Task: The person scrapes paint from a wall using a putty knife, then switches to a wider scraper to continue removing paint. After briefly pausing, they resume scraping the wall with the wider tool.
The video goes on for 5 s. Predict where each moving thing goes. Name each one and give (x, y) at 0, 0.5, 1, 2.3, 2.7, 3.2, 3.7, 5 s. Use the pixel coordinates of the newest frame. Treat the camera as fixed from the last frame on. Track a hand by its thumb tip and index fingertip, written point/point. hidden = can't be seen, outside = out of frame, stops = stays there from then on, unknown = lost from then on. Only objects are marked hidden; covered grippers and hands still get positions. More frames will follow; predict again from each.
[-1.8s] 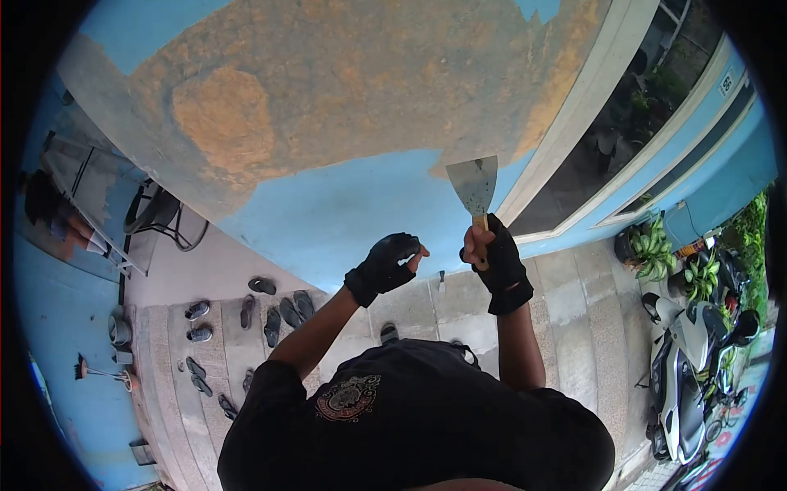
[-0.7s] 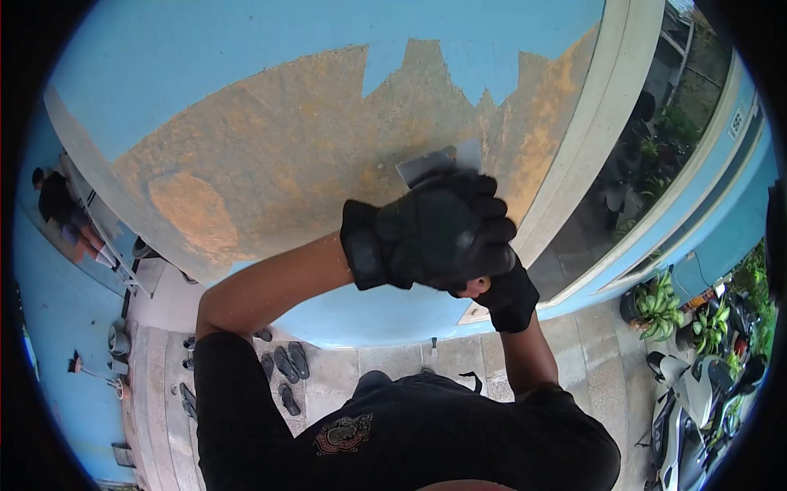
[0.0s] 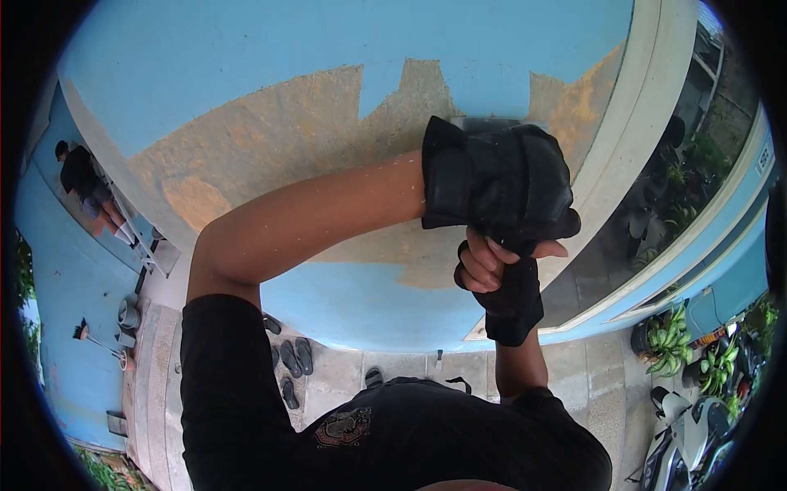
left hand: (538, 240)/(533, 217) (546, 231)/(539, 209) (555, 236)/(543, 213) (551, 238)/(547, 218) (538, 240)/(537, 219) (556, 241)/(551, 218) (546, 242)/(539, 221) (552, 234)/(548, 215)
right hand: (500, 229)/(493, 253) (487, 226)/(492, 252) (480, 231)/(478, 243) (481, 239)/(475, 245) (481, 224)/(474, 238) (482, 223)/(478, 238) (479, 223)/(477, 236) (484, 235)/(482, 248)

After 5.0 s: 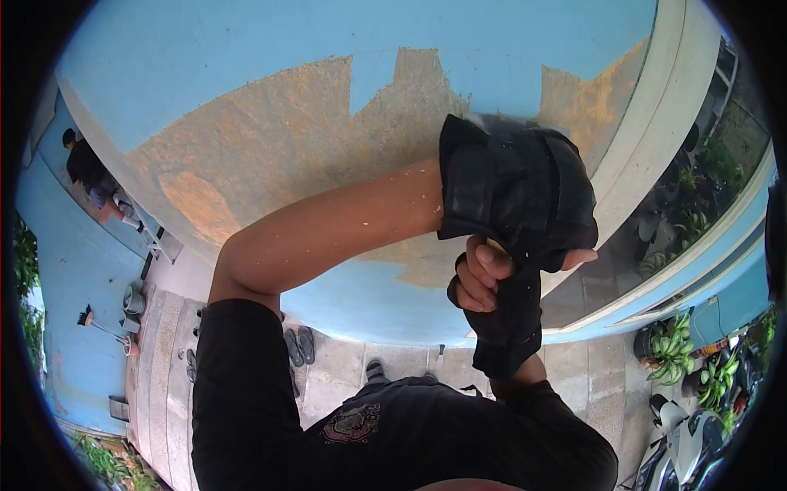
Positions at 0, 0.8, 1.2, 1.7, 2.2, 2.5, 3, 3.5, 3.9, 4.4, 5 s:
metal putty knife with wooden handle: (503, 184) (499, 180) (498, 167) (495, 175) (494, 164) (495, 167) (495, 165) (497, 159) (500, 177) (497, 157) (495, 164)
left hand: (560, 244)/(557, 224) (556, 254)/(553, 229) (559, 237)/(554, 210) (564, 240)/(546, 216) (579, 234)/(563, 211) (555, 196)/(566, 172) (567, 221)/(558, 206) (577, 228)/(571, 219) (556, 246)/(555, 234) (558, 211)/(548, 201) (560, 219)/(555, 206)
right hand: (485, 243)/(483, 255) (486, 237)/(490, 258) (484, 226)/(497, 256) (481, 231)/(489, 256) (487, 227)/(494, 254) (478, 228)/(488, 255) (482, 224)/(494, 257) (491, 219)/(497, 246) (488, 233)/(495, 257) (489, 219)/(496, 245) (484, 229)/(492, 249)

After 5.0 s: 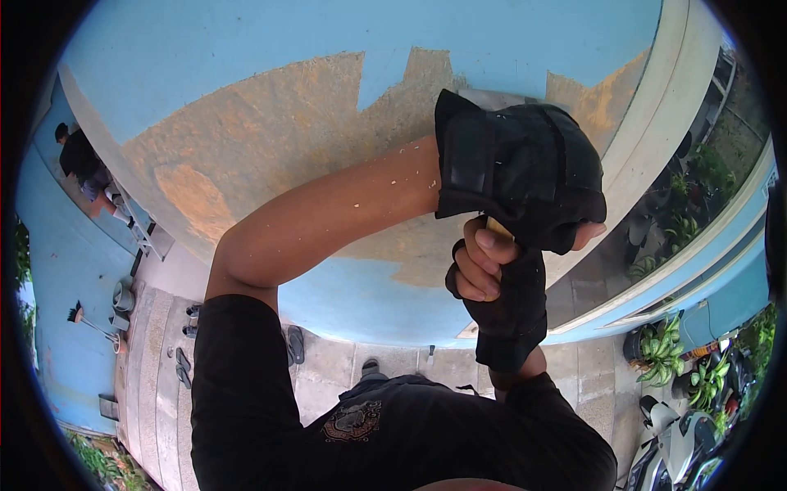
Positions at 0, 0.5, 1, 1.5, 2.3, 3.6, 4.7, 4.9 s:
metal putty knife with wooden handle: (498, 164) (499, 156) (499, 153) (492, 157) (460, 160) (460, 342) (446, 183) (452, 182)
left hand: (560, 219)/(555, 206) (575, 215)/(548, 199) (561, 210)/(560, 199) (557, 230)/(549, 214) (508, 270)/(536, 242) (381, 344)/(385, 344) (477, 242)/(490, 221) (483, 234)/(485, 215)
right hand: (487, 227)/(494, 246) (488, 221)/(498, 237) (487, 215)/(495, 245) (481, 220)/(489, 237) (487, 211)/(468, 203) (448, 363)/(447, 336) (492, 218)/(428, 228) (477, 226)/(432, 232)

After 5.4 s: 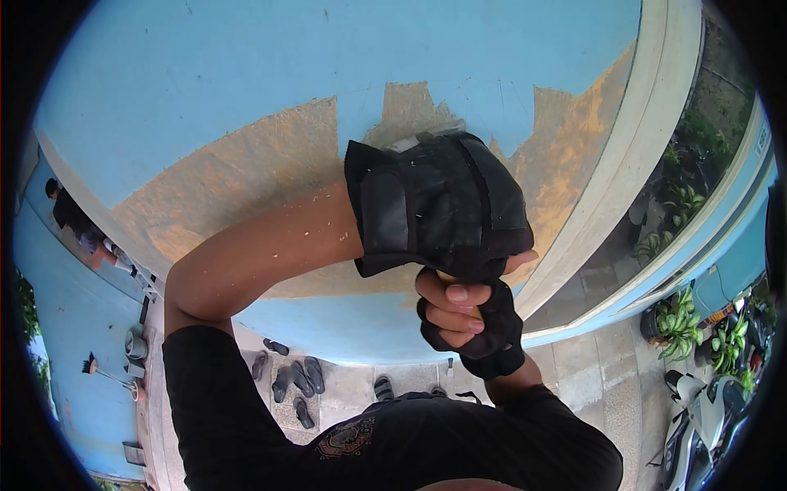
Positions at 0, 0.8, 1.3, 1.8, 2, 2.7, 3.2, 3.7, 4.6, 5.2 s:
metal putty knife with wooden handle: (445, 215) (449, 212) (446, 204) (450, 197) (450, 202) (452, 209) (446, 211) (449, 199) (445, 198) (453, 191)
left hand: (491, 261)/(483, 247) (510, 258)/(498, 242) (512, 245)/(501, 226) (517, 232)/(503, 214) (519, 240)/(504, 224) (521, 245)/(509, 228) (515, 247)/(502, 231) (516, 228)/(514, 216) (536, 230)/(517, 215) (524, 226)/(509, 212)
right hand: (454, 285)/(436, 269) (468, 286)/(450, 276) (469, 276)/(466, 286) (476, 278)/(472, 284) (475, 281)/(460, 282) (469, 269)/(485, 288) (463, 275)/(485, 293) (463, 266)/(487, 285) (471, 282)/(446, 264) (475, 264)/(493, 279)

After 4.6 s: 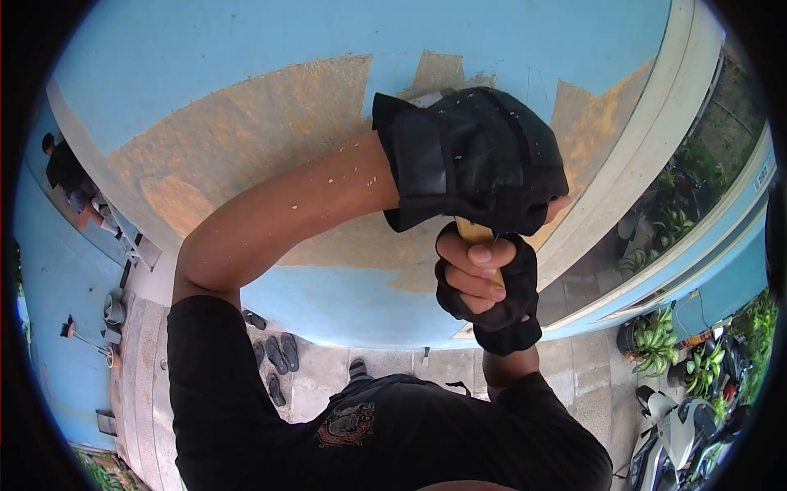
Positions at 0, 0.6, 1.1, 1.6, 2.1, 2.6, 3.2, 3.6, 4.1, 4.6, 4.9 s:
metal putty knife with wooden handle: (464, 169) (470, 164) (471, 160) (474, 162) (475, 172) (474, 171) (448, 314) (473, 328) (388, 379) (384, 388) (409, 391)
left hand: (547, 212)/(530, 195) (534, 208)/(521, 193) (525, 206)/(517, 193) (537, 200)/(529, 186) (523, 222)/(541, 204) (548, 205)/(547, 195) (469, 326)/(459, 320) (425, 354)/(430, 352) (397, 384)/(420, 381) (379, 400)/(383, 400) (396, 398)/(397, 392)
right hand: (481, 255)/(458, 234) (487, 236)/(500, 256) (491, 246)/(461, 230) (496, 244)/(501, 258) (492, 246)/(506, 266) (487, 277)/(491, 283) (455, 346)/(460, 341) (467, 364)/(470, 357) (388, 408)/(383, 398) (348, 441)/(359, 424) (244, 477)/(234, 463)

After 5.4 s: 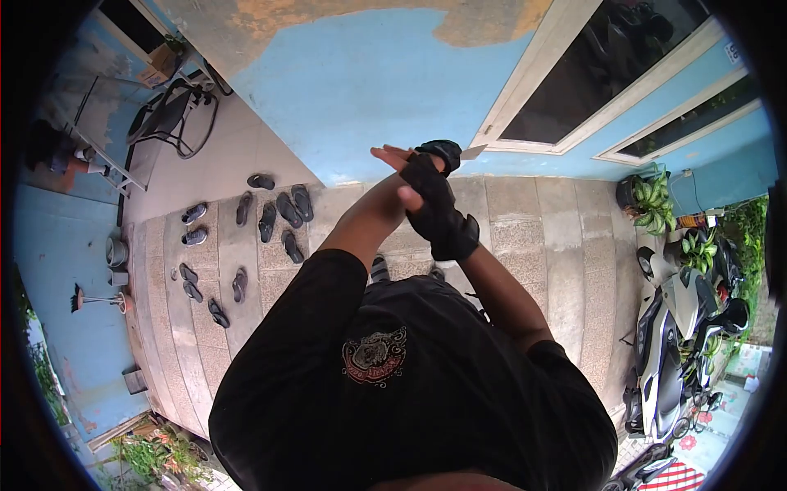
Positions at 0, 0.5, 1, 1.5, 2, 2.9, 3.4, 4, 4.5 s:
metal putty knife with wooden handle: (466, 155) (466, 157) (460, 180) (416, 136) (359, 75) (433, 51) (446, 58) (412, 31) (390, 3)
left hand: (454, 167)/(450, 164) (466, 168)/(459, 164) (465, 175)/(477, 182) (420, 133)/(436, 143) (360, 73)/(378, 87) (439, 49)/(451, 65) (452, 55)/(463, 70) (416, 25)/(427, 44) (395, 1)/(412, 15)
right hand: (424, 175)/(381, 159) (422, 213)/(420, 201) (467, 205)/(457, 202) (435, 176)/(435, 171) (399, 101)/(399, 94) (673, 26)/outside (645, 56)/(636, 32) (544, 20)/(528, 28) (463, 43)/(438, 30)

